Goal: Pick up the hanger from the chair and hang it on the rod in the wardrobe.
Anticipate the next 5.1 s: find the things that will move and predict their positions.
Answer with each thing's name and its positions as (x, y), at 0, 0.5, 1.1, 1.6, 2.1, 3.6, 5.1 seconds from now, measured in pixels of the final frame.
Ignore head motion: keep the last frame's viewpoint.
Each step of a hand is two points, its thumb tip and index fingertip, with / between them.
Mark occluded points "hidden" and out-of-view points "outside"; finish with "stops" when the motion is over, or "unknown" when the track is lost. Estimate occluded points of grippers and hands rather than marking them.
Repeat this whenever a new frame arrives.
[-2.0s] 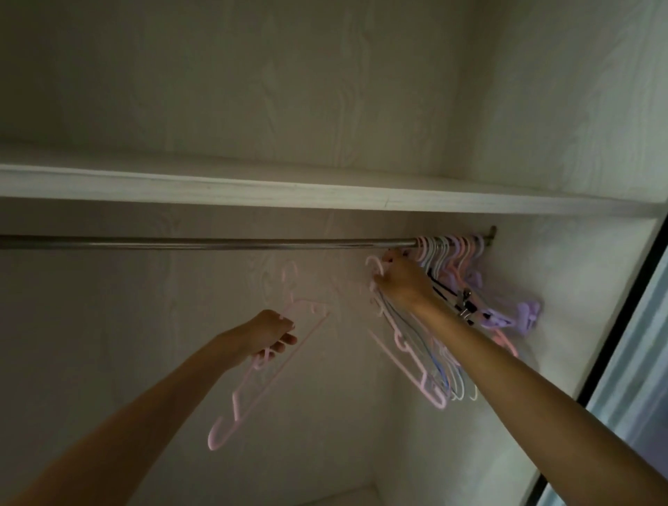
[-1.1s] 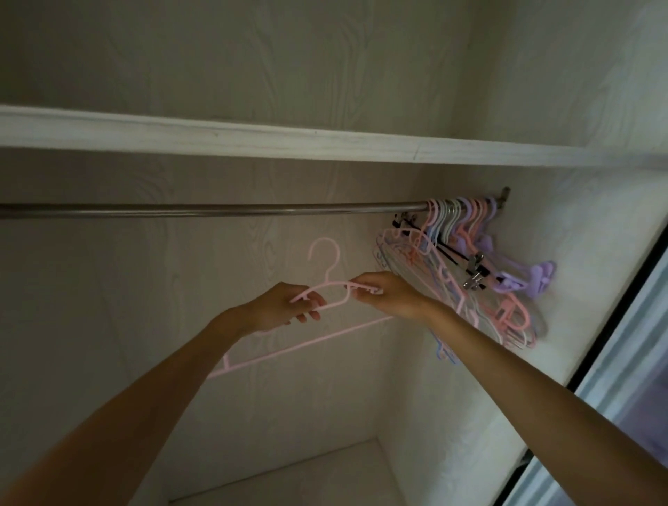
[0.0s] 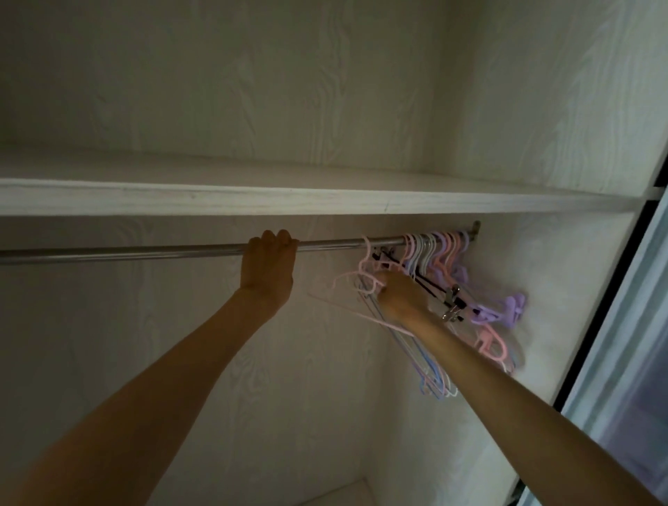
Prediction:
pink plastic hanger: (376, 303) (374, 307) (408, 305) (410, 299) stops
left hand: (281, 260)/(294, 236) (284, 262)/(298, 231) (293, 271)/(298, 230) (342, 327)/(336, 303) outside outside outside
right hand: (386, 285)/(369, 269) (359, 256)/(360, 232) (400, 261)/(403, 237) (467, 328)/(461, 322) outside outside outside

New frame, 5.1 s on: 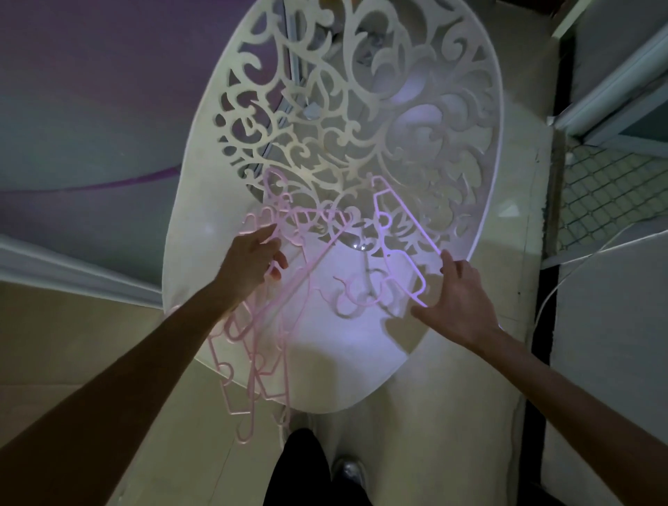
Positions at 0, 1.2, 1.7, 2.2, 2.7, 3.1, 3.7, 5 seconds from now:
right hand: (412, 306)/(443, 247) outside unknown

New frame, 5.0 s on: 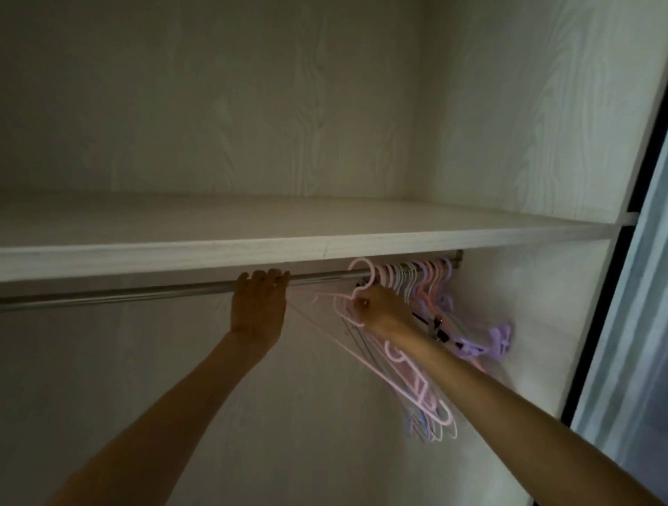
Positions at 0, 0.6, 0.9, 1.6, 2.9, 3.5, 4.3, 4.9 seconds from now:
pink plastic hanger: (371, 339) (365, 344) (362, 341) (390, 343) hidden hidden hidden hidden
left hand: (280, 296)/(285, 263) (282, 304)/(285, 262) (283, 306)/(286, 263) (281, 323)/(282, 270) outside outside outside outside
right hand: (359, 295)/(359, 316) (338, 302)/(352, 308) (334, 288)/(335, 263) (381, 300)/(376, 275) outside outside outside outside

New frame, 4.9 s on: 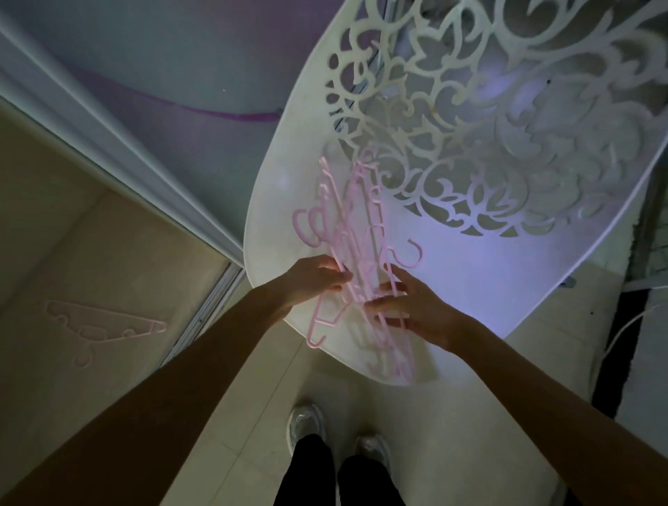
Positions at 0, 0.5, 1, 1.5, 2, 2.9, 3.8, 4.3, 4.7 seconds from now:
pink plastic hanger: (376, 266) (439, 261) hidden hidden hidden hidden hidden hidden hidden
pink plastic hanger: (332, 250) (279, 312) hidden hidden hidden hidden hidden hidden hidden
left hand: (349, 273)/(345, 273) (260, 313)/(265, 302) unknown
right hand: (363, 307)/(362, 273) (433, 307)/(440, 296) unknown

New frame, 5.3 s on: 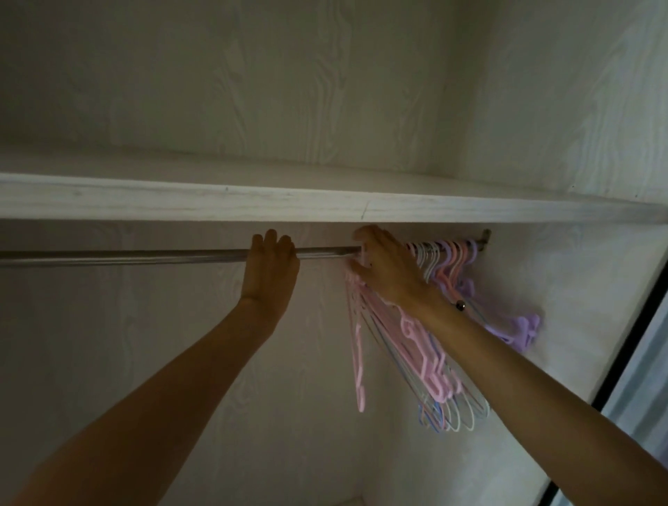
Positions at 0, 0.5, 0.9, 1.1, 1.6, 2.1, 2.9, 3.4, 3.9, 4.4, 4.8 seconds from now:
pink plastic hanger: (356, 329) (397, 323) (399, 321) (399, 321) hidden hidden hidden hidden hidden hidden hidden
left hand: (277, 271)/(283, 246) (281, 272)/(283, 239) (346, 378)/(359, 365) outside outside outside outside outside outside outside outside
right hand: (352, 254)/(357, 239) (379, 269)/(380, 238) (472, 380)/(460, 374) outside outside outside outside outside outside outside outside

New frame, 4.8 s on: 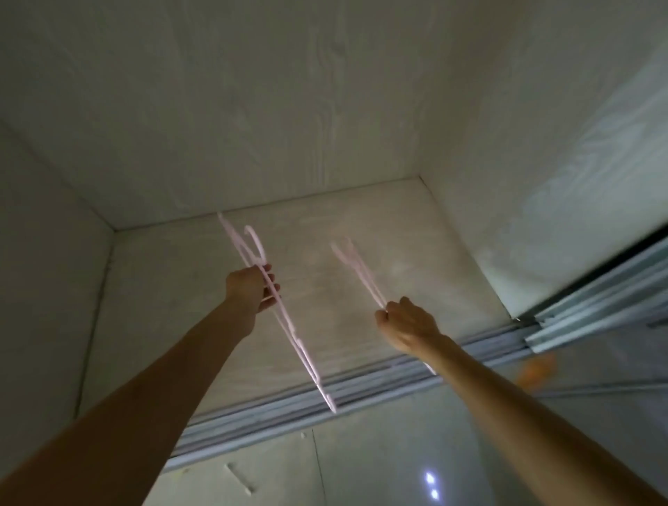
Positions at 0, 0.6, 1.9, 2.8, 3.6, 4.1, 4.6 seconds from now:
pink plastic hanger: (376, 295) (644, 278) hidden hidden hidden hidden hidden

